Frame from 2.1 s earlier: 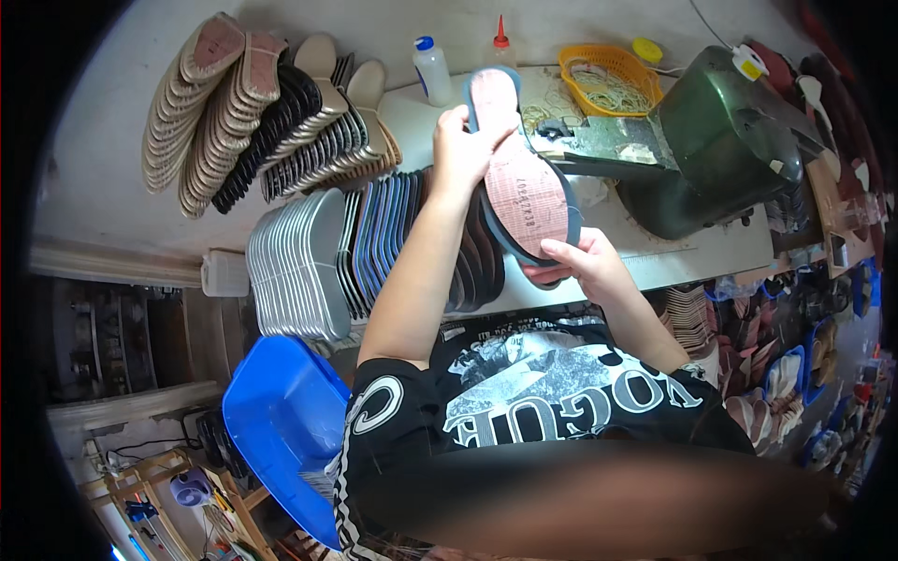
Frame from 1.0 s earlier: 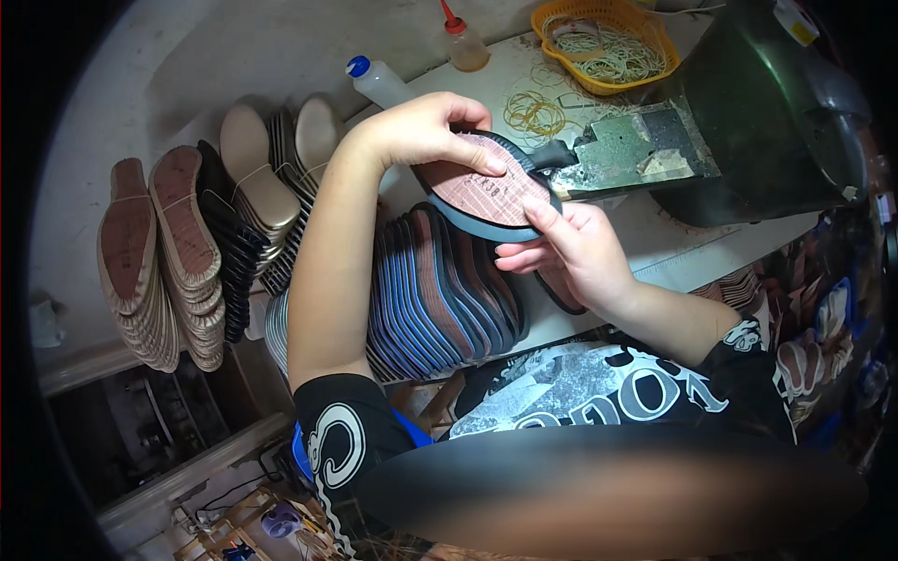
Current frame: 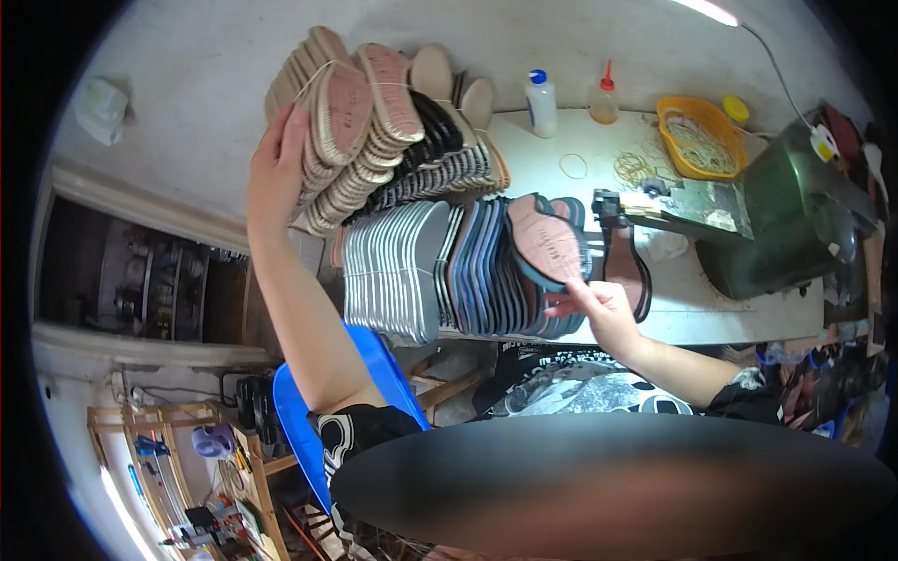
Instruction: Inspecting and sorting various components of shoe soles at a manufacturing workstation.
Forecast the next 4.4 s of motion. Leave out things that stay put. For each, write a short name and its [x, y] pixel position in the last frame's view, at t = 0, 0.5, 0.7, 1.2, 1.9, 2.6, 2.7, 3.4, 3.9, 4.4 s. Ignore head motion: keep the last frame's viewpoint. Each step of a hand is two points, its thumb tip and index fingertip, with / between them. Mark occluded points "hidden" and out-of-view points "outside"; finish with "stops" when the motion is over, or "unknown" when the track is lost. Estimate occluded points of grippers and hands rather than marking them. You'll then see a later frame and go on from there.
pink insole with black edging: [547, 243] [537, 265] stops
tied bundle of beige insoles: [317, 109] [325, 113] [320, 116] [323, 136] [337, 133] [369, 158] [379, 152] [475, 165] [387, 294] [353, 400]
tied bundle of beige and black insoles: [390, 133] [390, 133] [390, 133] [390, 133] [400, 174] [468, 192] [484, 194] [366, 154] [290, 289] hidden
left hand: [299, 111]/[295, 107] [307, 109]/[297, 104] [298, 115]/[292, 104] [265, 142]/[266, 136] [264, 165]/[314, 127] [286, 178]/[334, 153] [304, 176]/[347, 154] [408, 192]/[385, 172] [358, 360]/[306, 329] [343, 431]/[350, 402]
right hand: [573, 283]/[553, 300] [563, 340]/[570, 357] [564, 338]/[573, 348] [540, 257]/[537, 245] [396, 99]/[422, 102] [437, 133]/[443, 135] [455, 132]/[450, 131] [510, 102]/[488, 111] [397, 253]/[393, 253] [337, 360]/[350, 340]

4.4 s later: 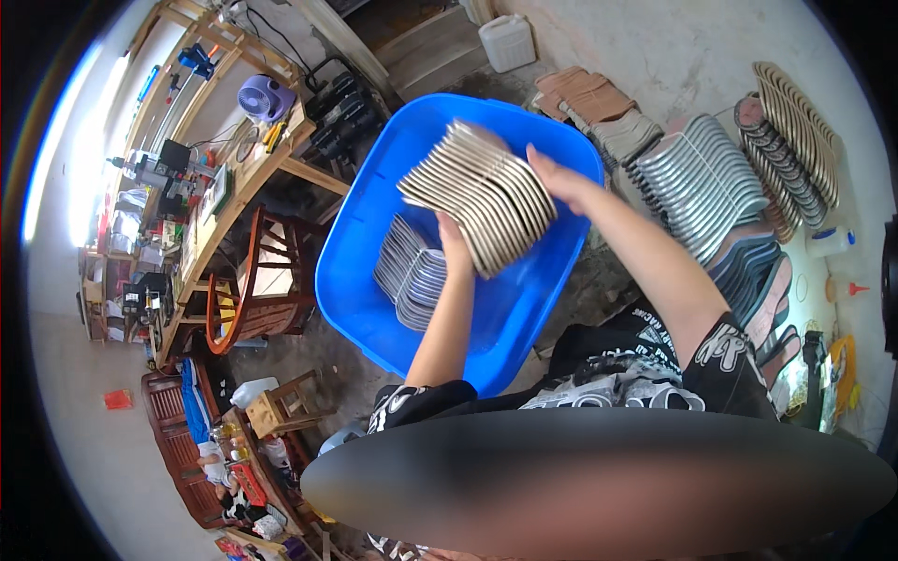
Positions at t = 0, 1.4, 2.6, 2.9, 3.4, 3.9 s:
pink insole with black edging: [769, 302] [760, 313] [808, 355] [804, 353] [811, 378] [826, 351]
tied bundle of beige insoles: [480, 196] [520, 209] stops
left hand: [438, 209]/[464, 193] [750, 320]/[764, 267] [806, 310]/[804, 312] [800, 304]/[797, 305] [805, 364]/[832, 320] [816, 348]/[819, 334]
right hand: [530, 155]/[540, 153] [732, 388]/[745, 381] [770, 414]/[791, 400] [770, 413]/[785, 394] [785, 406]/[785, 393] [808, 375]/[807, 358]

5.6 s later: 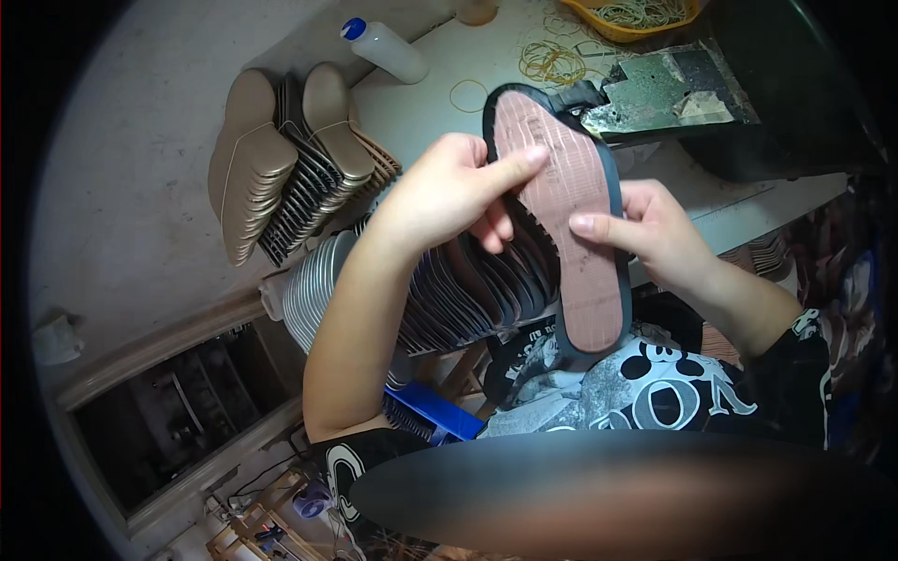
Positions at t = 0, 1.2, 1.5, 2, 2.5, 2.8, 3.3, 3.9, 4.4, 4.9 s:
pink insole with black edging: [564, 210] [529, 125] [511, 125] [469, 197] [598, 227] [597, 194] [512, 211] [513, 254] [552, 331] [572, 340]
left hand: [548, 159]/[519, 196] [526, 107]/[515, 64] [517, 115]/[490, 98] [515, 147]/[484, 164] [556, 137]/[525, 192] [550, 113]/[506, 162] [454, 127]/[485, 130] [427, 201]/[367, 179] [524, 272]/[563, 236] [583, 317]/[564, 289]
right hand: [574, 227]/[562, 226] [559, 165]/[533, 191] [562, 148]/[531, 184] [561, 139]/[537, 171] [602, 237]/[588, 240] [647, 231]/[622, 224] [540, 266]/[531, 239] [571, 269]/[566, 241] [570, 333]/[564, 227] [613, 324]/[584, 302]

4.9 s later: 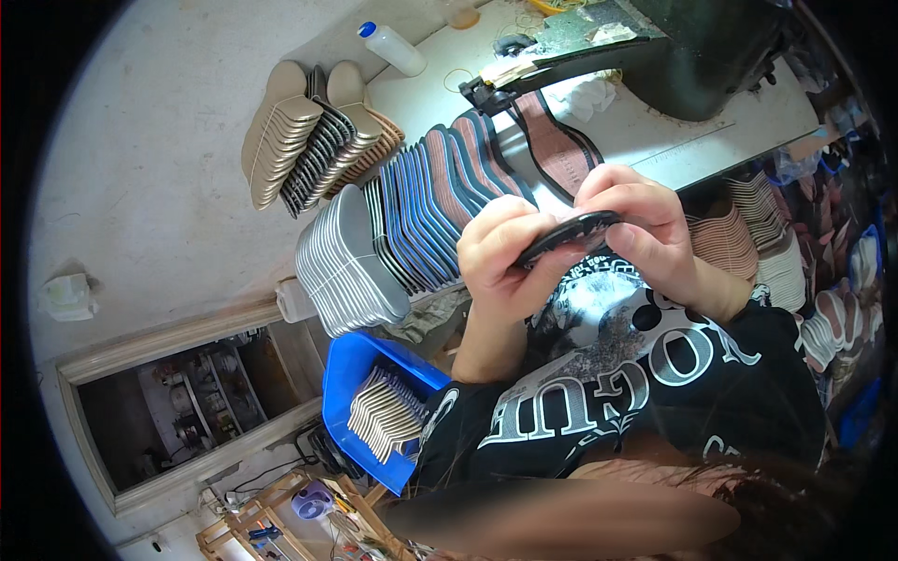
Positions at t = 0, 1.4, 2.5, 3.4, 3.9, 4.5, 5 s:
pink insole with black edging: [565, 241] [496, 191] [483, 155] stops
pink insole with black edging: [484, 157] [484, 157] [484, 157] [484, 157] [444, 198] [419, 212] [471, 222]
left hand: [582, 251]/[560, 221] [413, 164]/[424, 145] [515, 160]/[487, 141] [526, 172]/[518, 164] [478, 158]/[476, 169] [519, 215]/[513, 225] [523, 184]/[490, 173]
right hand: [608, 241]/[579, 224] [587, 236]/[551, 205] unknown

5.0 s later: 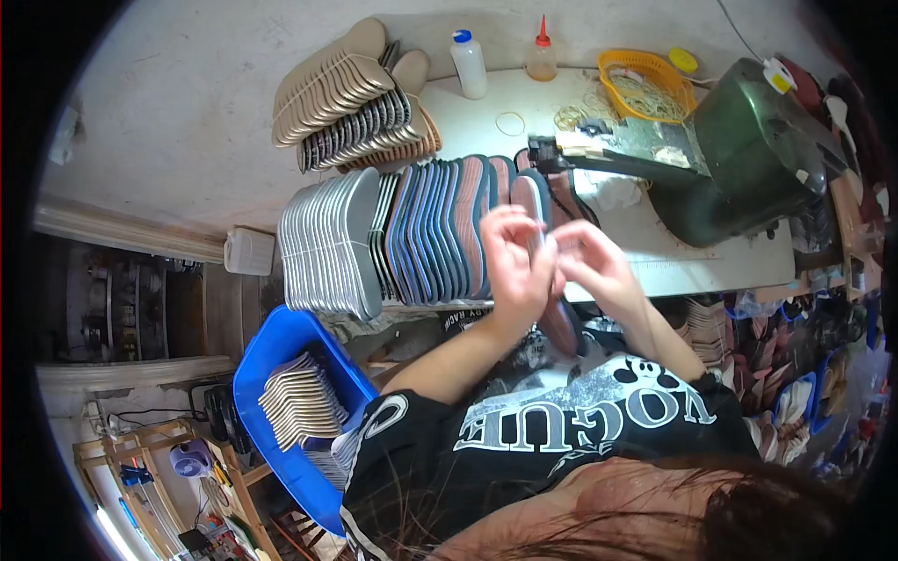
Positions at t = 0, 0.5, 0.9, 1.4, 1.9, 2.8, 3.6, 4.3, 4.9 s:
pink insole with black edging: [547, 264] [532, 258] [540, 228] [542, 253] [539, 178] [551, 139] [528, 132] [585, 204] [577, 169]
left hand: [546, 240]/[523, 219] [494, 235]/[497, 222] [496, 207]/[463, 191] [556, 240]/[551, 222] [537, 137]/[530, 131] [564, 119]/[562, 80] [548, 134]/[532, 129] [570, 152]/[534, 182] [555, 127]/[523, 135]
right hand: [562, 262]/[556, 254] [535, 330]/[530, 252] [576, 277]/[582, 213] [555, 275]/[548, 272] [570, 258]/[548, 255] [564, 171]/[544, 171] [567, 152]/[547, 171] [590, 202]/[575, 212] [584, 236]/[568, 244]

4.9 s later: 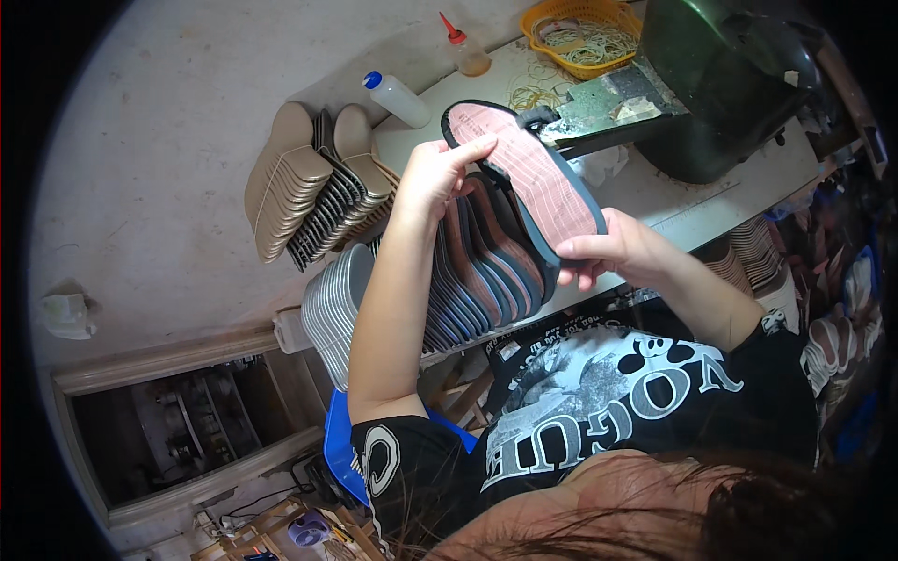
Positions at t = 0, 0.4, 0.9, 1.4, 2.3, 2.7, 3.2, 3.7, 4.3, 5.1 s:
pink insole with black edging: [530, 180] [509, 148] [493, 137] [471, 163] [572, 199] [538, 170] [534, 259] [570, 268] [540, 204] [540, 183]
left hand: [496, 137]/[471, 158] [473, 123]/[444, 134] [505, 140]/[489, 124] [500, 153]/[483, 162] [521, 149]/[506, 195] [497, 113]/[477, 149] [483, 234]/[470, 192] [513, 266]/[468, 243] [405, 519]/[464, 533] [410, 503]/[487, 518]
right hand: [562, 246]/[554, 253] [537, 186]/[525, 196] [529, 155]/[512, 176] [529, 143]/[517, 174] [599, 230]/[584, 218] [568, 176]/[557, 188] [589, 295]/[569, 284] [624, 274]/[597, 291] [551, 246]/[533, 217] [531, 243]/[540, 234]

